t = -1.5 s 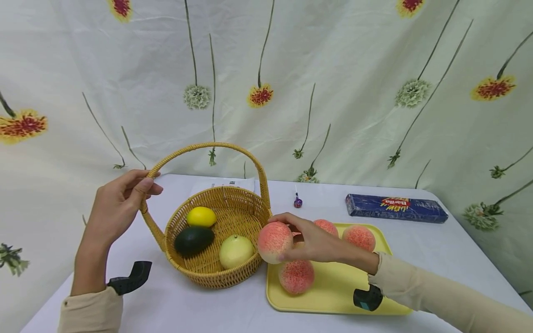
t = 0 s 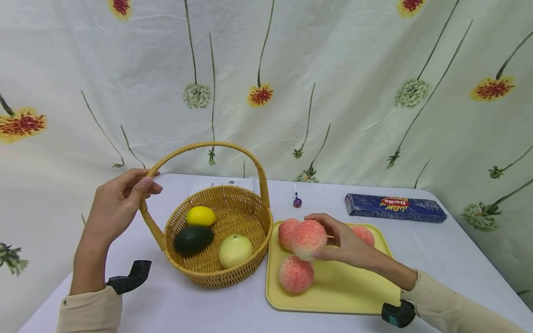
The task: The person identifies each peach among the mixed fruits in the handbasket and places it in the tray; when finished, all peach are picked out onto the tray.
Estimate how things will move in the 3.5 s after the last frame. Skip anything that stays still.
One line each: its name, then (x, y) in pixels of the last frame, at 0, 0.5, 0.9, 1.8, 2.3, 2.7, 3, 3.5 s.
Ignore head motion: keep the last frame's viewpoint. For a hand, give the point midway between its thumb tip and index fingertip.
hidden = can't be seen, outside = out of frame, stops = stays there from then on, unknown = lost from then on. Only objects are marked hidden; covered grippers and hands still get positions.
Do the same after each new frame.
pink peach: (309, 240) (321, 246) (325, 252) (330, 264) (331, 268) (331, 270) (333, 271) hidden
right hand: (297, 234) (309, 240) (313, 244) (319, 258) (319, 262) stops

